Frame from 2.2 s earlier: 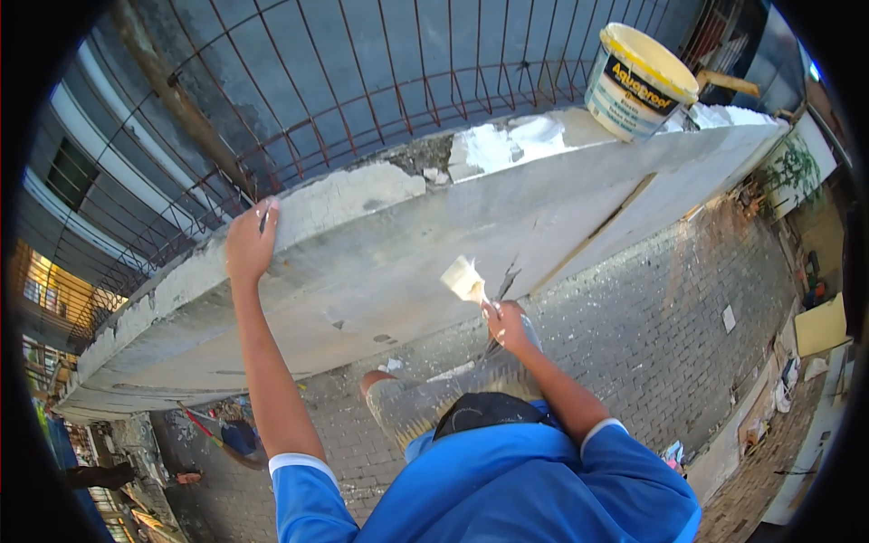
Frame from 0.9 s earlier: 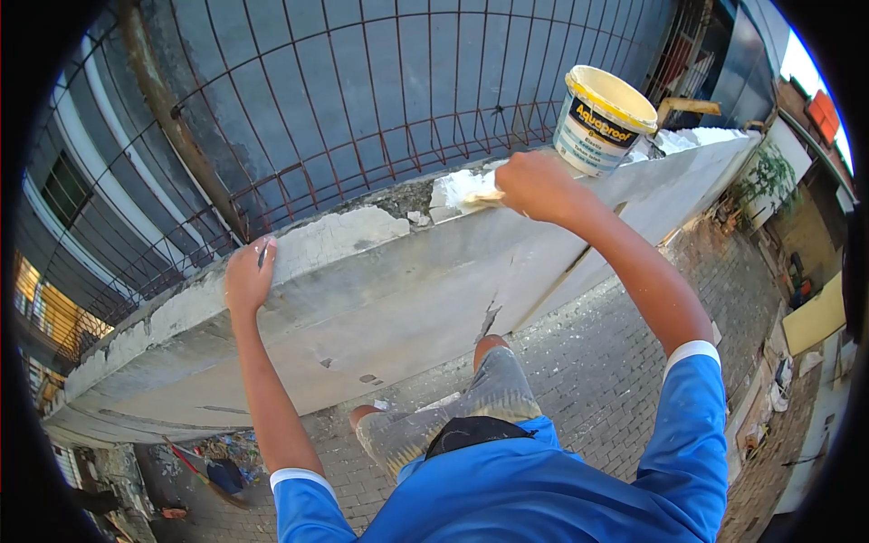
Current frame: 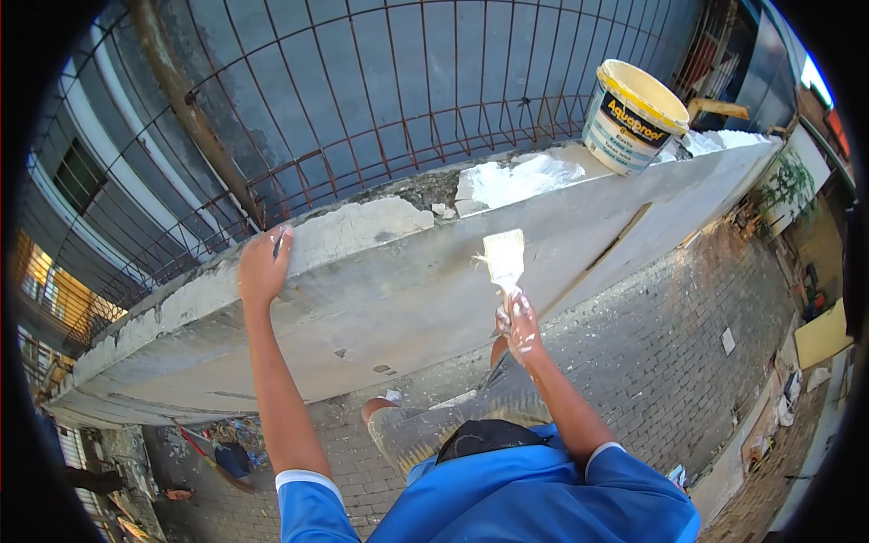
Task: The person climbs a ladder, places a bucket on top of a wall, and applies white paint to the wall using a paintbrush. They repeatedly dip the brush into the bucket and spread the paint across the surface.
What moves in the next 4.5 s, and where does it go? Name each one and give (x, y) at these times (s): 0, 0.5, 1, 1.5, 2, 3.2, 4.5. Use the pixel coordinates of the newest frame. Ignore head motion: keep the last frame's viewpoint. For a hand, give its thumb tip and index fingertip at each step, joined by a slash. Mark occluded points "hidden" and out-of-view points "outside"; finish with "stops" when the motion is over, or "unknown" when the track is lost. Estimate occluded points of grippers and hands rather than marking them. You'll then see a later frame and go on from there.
paint-covered wide paintbrush: (505, 266) (475, 309) (517, 244) (510, 293) (564, 235) (542, 267) (577, 240)
right hand: (509, 295)/(500, 299) (486, 323)/(483, 336) (526, 273)/(519, 294) (517, 305)/(514, 323) (571, 250)/(566, 271) (551, 278)/(553, 298) (586, 250)/(582, 270)

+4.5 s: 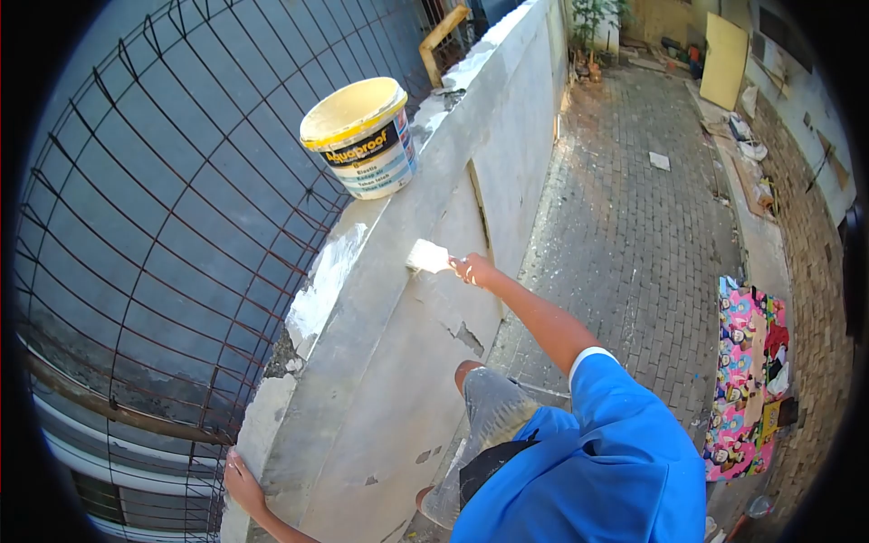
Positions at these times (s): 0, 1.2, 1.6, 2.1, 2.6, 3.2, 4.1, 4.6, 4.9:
paint-covered wide paintbrush: (433, 258) (397, 266) (429, 341) (361, 306) (384, 321) (425, 335) (405, 299) (376, 321) (407, 369)
right hand: (446, 258)/(460, 273) (413, 274)/(423, 291) (433, 336)/(447, 348) (386, 315)/(399, 336) (399, 328)/(412, 345) (435, 338)/(446, 350) (418, 303)/(432, 319) (395, 330)/(408, 347) (419, 372)/(432, 385)

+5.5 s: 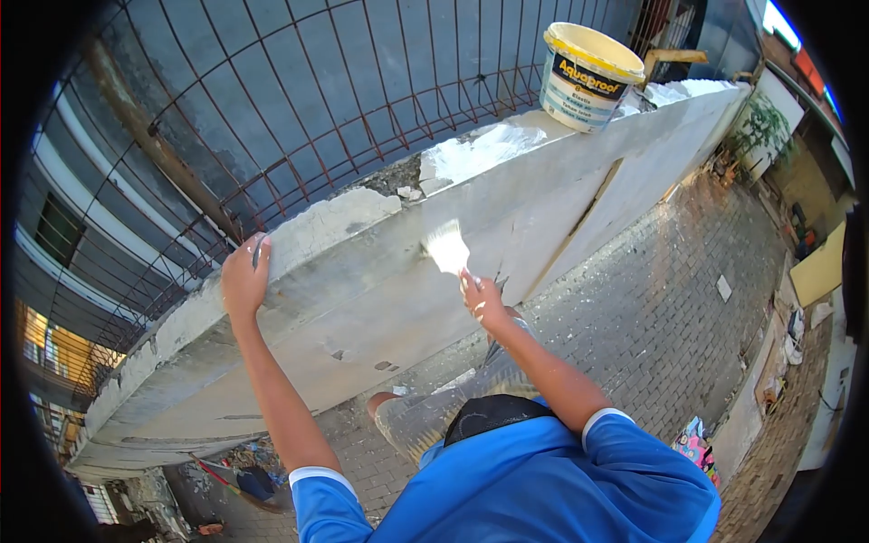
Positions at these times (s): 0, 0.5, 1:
paint-covered wide paintbrush: (449, 252) (445, 231) (452, 299)
right hand: (463, 274)/(462, 293) (463, 248)/(469, 277) (464, 306)/(460, 321)

